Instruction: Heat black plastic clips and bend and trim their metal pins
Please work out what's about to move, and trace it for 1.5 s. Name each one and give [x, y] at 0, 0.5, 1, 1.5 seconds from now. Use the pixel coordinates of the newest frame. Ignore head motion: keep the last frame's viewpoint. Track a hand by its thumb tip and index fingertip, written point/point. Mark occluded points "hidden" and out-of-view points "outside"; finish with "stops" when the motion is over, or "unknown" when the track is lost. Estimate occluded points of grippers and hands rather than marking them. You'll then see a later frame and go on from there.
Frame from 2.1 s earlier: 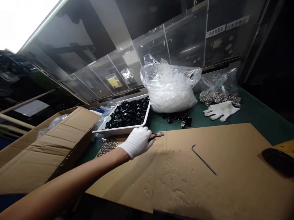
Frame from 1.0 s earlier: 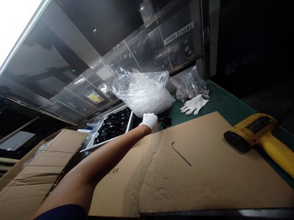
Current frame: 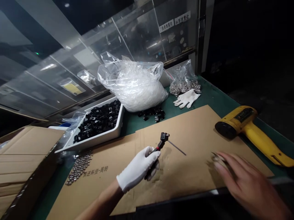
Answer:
red and black handled pliers: [156, 152] [161, 177] [165, 185] [170, 193]
black plastic clip with metal pin: [164, 137] [171, 161] [178, 170] [180, 179]
left hand: [160, 150]/[155, 159] [165, 180]/[162, 191] [168, 191]/[169, 200] [171, 200]/[167, 207]

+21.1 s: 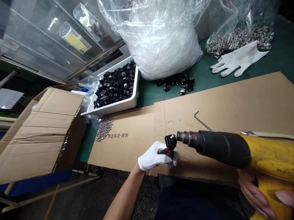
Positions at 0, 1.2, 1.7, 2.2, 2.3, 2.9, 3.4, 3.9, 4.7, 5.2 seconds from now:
red and black handled pliers: [165, 151] [169, 149] [172, 146] [176, 144] [176, 146] [168, 147] [168, 153] [170, 155] [183, 158] [185, 157]
black plastic clip with metal pin: [170, 141] [172, 139] [179, 138] [187, 137] [187, 139] [176, 146] [175, 151] [179, 152] [186, 146] [183, 144]
yellow heat gun: hidden [272, 161] hidden outside outside outside stops
metal hex key: [203, 123] [203, 123] [203, 123] [203, 123] [203, 123] [196, 120] [201, 145] [199, 153] [205, 147] [200, 144]

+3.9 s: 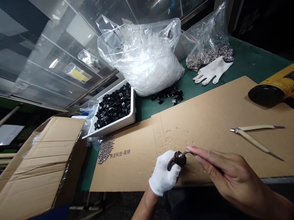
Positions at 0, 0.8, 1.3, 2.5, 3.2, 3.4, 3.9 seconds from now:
red and black handled pliers: [172, 163] [183, 164] [186, 163] [186, 159] [188, 167] [187, 167] [191, 163]
black plastic clip with metal pin: [180, 159] [185, 151] [182, 150] [182, 149] [189, 154] [190, 155] [189, 146]
metal hex key: [192, 153] [199, 148] [195, 146] [194, 147] [201, 148] [203, 149] [204, 141]
left hand: [181, 162]/[180, 166] [188, 161]/[192, 175] [185, 159]/[194, 174] [189, 159]/[194, 173] [190, 165]/[195, 183] [192, 166]/[195, 183] [198, 171]/[204, 176]
right hand: [200, 163]/[189, 150] [202, 155]/[194, 143] [198, 153]/[190, 143] [196, 157]/[192, 144] [204, 152]/[195, 144] [206, 152]/[196, 144] [208, 144]/[200, 137]

